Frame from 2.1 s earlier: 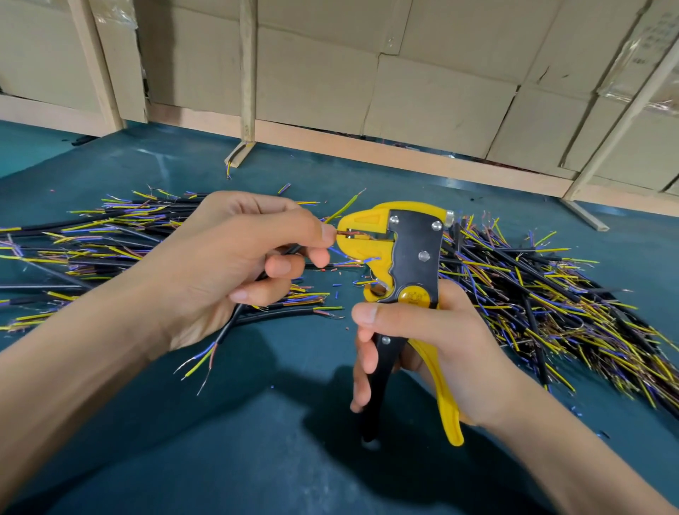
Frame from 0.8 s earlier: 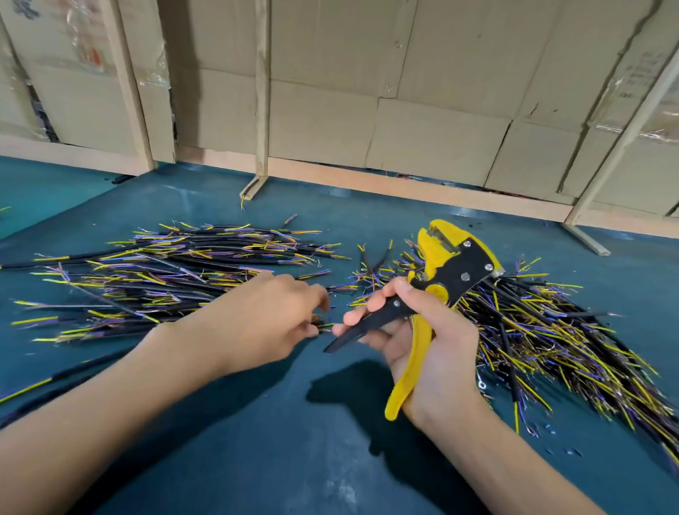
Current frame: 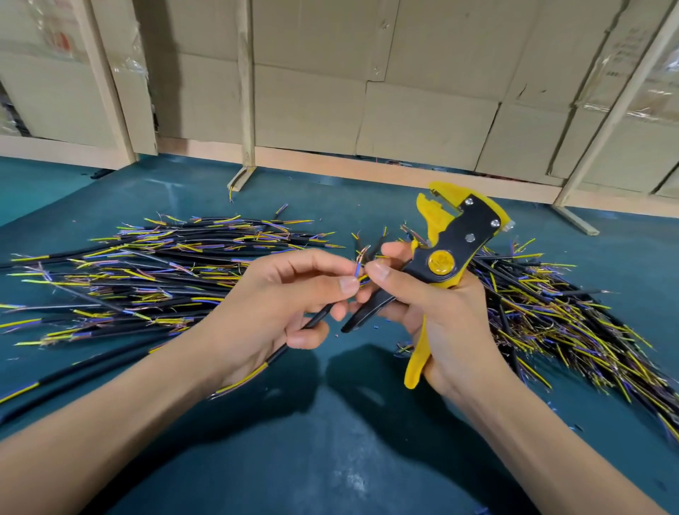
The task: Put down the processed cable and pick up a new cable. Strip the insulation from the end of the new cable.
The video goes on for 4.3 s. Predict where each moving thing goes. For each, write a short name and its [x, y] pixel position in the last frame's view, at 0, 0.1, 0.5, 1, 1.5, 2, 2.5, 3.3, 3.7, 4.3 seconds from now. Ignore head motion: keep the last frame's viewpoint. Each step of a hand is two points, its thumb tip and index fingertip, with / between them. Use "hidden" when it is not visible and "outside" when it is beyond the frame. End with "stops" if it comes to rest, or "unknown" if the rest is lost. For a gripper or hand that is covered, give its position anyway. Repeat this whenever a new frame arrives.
yellow and black wire stripper: [439, 264] [442, 263] [455, 260] [407, 280] [421, 275] [424, 272] [393, 292] [385, 304] [386, 304] [395, 303]
black three-core cable: [311, 322] [303, 325] [335, 277] [303, 236] [297, 244] [305, 254] [275, 214] stops
left hand: [357, 297]/[361, 286] [351, 296]/[361, 279] [328, 298]/[349, 317] [332, 268]/[350, 264] [337, 282]/[351, 281] [342, 294]/[335, 304] [306, 235]/[303, 252] [309, 232]/[318, 245] [313, 234]/[319, 249] [315, 243]/[320, 264]
right hand: [374, 276]/[381, 255] [376, 272]/[385, 253] [394, 256]/[400, 256] [342, 306]/[350, 288] [359, 290]/[370, 279] [362, 290]/[367, 273] [339, 301]/[339, 313] [332, 312]/[334, 325] [333, 313]/[335, 325] [345, 328]/[354, 335]

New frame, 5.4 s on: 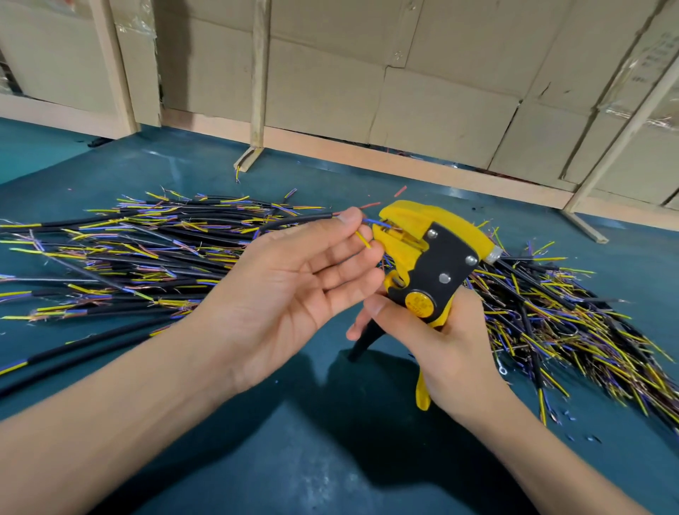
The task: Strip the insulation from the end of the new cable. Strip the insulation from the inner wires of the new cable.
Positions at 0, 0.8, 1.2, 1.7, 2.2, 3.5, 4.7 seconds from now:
yellow and black wire stripper: [419, 305] [435, 299] [402, 287] [407, 289] [407, 288] [432, 277] [469, 261]
black three-core cable: [299, 220] [287, 193] [436, 140] hidden hidden hidden hidden
black three-core cable: hidden hidden hidden hidden hidden [320, 280] [337, 279]
left hand: [359, 218]/[370, 227] [356, 220]/[348, 236] [407, 181]/[392, 191] [281, 278]/[283, 274] [290, 266]/[287, 267] [348, 279]/[357, 260] [355, 242]/[366, 261]
right hand: [377, 293]/[370, 297] [381, 323]/[393, 334] [355, 290]/[347, 312] [356, 299]/[349, 308] [360, 296]/[349, 305] [378, 278]/[382, 281] [397, 261]/[399, 251]

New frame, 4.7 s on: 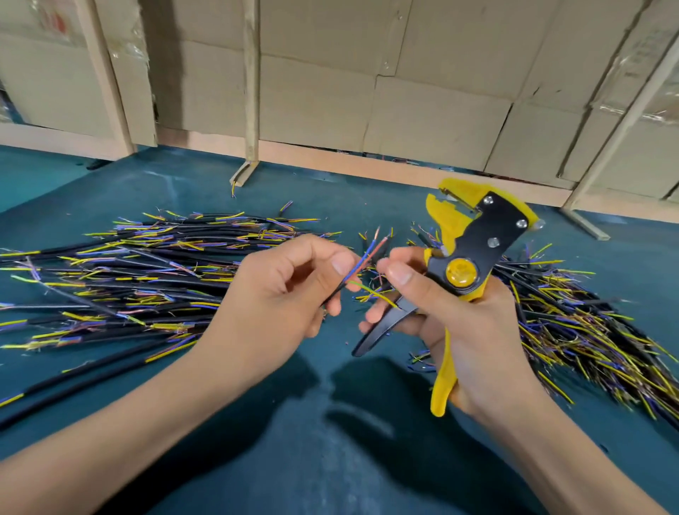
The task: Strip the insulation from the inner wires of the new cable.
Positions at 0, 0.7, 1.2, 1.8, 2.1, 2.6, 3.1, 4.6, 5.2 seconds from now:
yellow and black wire stripper: [460, 274] [451, 283] [421, 303] [401, 317] [401, 318] [416, 315] [401, 320] [404, 305] [408, 306]
black three-core cable: [329, 297] [311, 285] [292, 250] [289, 250] [290, 255] [295, 253] [271, 231] [380, 175] [453, 169]
left hand: [345, 259]/[357, 277] [350, 264]/[351, 271] [305, 240]/[312, 239] [307, 236]/[312, 235] [313, 237]/[318, 236] [312, 239]/[317, 234] [293, 241]/[318, 228] [387, 184]/[398, 171] [444, 173]/[449, 145]
right hand: [387, 277]/[391, 265] [383, 285]/[396, 272] [359, 304]/[347, 305] [337, 331]/[344, 352] [339, 338]/[346, 357] [354, 350]/[371, 361] [338, 334]/[340, 352] [351, 307]/[347, 328] [361, 298]/[354, 323]

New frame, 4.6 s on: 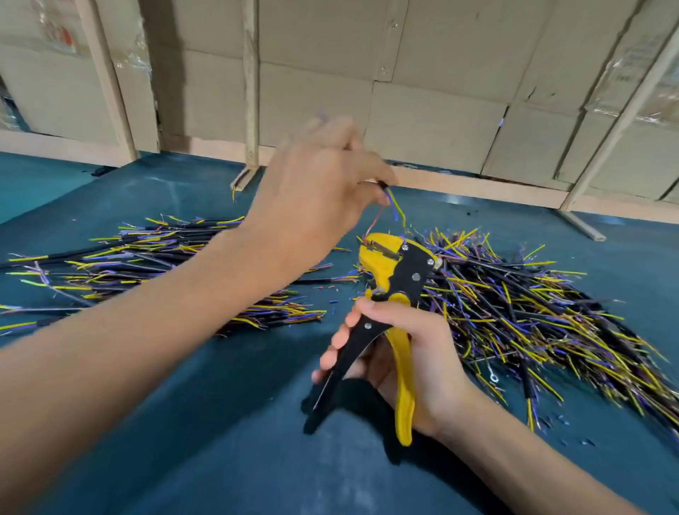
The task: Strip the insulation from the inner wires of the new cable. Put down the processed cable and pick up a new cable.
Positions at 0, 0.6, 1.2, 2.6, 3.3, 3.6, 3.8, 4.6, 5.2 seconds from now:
yellow and black wire stripper: [396, 306] [400, 306] [404, 306] [427, 288] [412, 299] [407, 310] [409, 307] [433, 288] [405, 306]
black three-core cable: [373, 181] [445, 174] hidden hidden hidden hidden hidden hidden hidden
black three-core cable: hidden hidden [325, 267] [321, 284] [314, 258] [317, 261] [316, 258] [307, 249] [310, 234]
left hand: [380, 189]/[391, 176] [436, 178]/[441, 150] [304, 272]/[315, 265] [350, 236]/[358, 239] [343, 229]/[343, 233] [344, 237]/[345, 239] [340, 233]/[343, 236] [323, 224]/[327, 225] [326, 231]/[337, 231]
right hand: [346, 308]/[342, 328] [355, 300]/[348, 323] [363, 296]/[354, 319] [368, 296]/[368, 294] [364, 294]/[349, 323] [354, 317]/[343, 341] [355, 318]/[350, 340] [387, 283]/[376, 309] [358, 311]/[348, 337]

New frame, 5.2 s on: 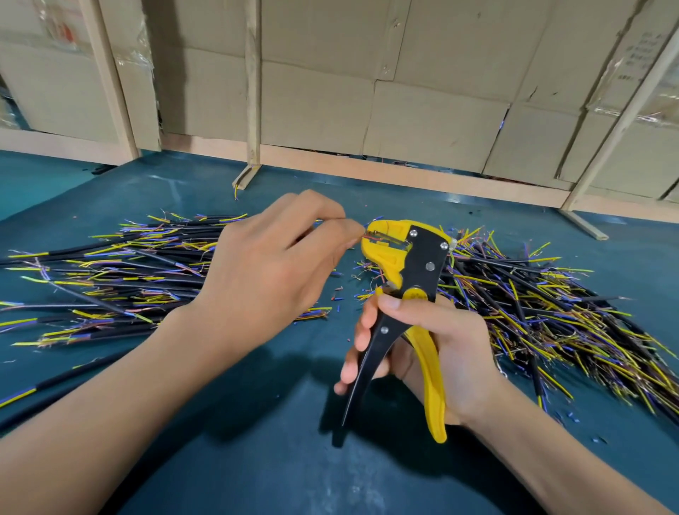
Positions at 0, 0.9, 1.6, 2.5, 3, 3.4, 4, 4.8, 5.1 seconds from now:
yellow and black wire stripper: [414, 299] [419, 296] [427, 292] [472, 280] [456, 278] [446, 278] [417, 301] stops
black three-core cable: [316, 228] [318, 228] [387, 174] hidden hidden hidden hidden hidden hidden
black three-core cable: hidden hidden hidden [332, 246] [339, 257] [322, 246] [309, 242] [311, 280] [309, 283]
black three-core cable: hidden hidden hidden [327, 323] [306, 350] stops
left hand: [333, 225]/[343, 226] [336, 236]/[350, 224] [405, 182]/[432, 145] [322, 249]/[365, 231] [348, 259]/[355, 256] [362, 234]/[362, 244] [333, 207]/[339, 227] [329, 210]/[342, 230] [331, 210]/[338, 237]
right hand: [367, 305]/[356, 331] [379, 305]/[370, 330] [393, 280]/[372, 306] [400, 263]/[398, 257] [390, 273]/[388, 276] [376, 281]/[379, 286] [352, 304]/[352, 317] [360, 318]/[360, 332] [362, 313]/[359, 329]

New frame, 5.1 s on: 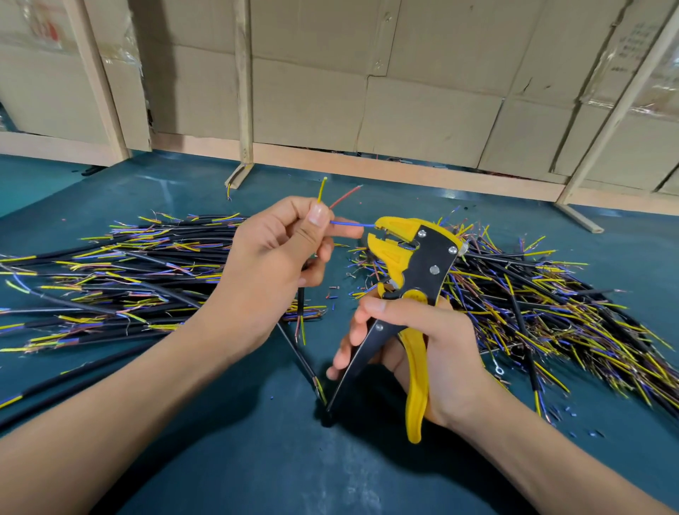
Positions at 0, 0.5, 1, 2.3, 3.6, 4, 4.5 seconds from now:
yellow and black wire stripper: [413, 301] [414, 302] [418, 300] [412, 303] [407, 298] [408, 301] [439, 281]
black three-core cable: [301, 281] [296, 260] [298, 256] [293, 238] hidden hidden hidden
black three-core cable: hidden hidden hidden hidden hidden [263, 273] [275, 229]
left hand: [322, 207]/[330, 234] [325, 208]/[333, 231] [330, 208]/[339, 227] [323, 221]/[321, 227] [308, 262]/[329, 248] [272, 271]/[266, 267] [297, 207]/[310, 180]
right hand: [355, 311]/[352, 328] [355, 316]/[355, 333] [365, 321]/[368, 337] [358, 318]/[357, 335] [368, 294]/[357, 312] [369, 299]/[355, 314] [386, 272]/[371, 280]

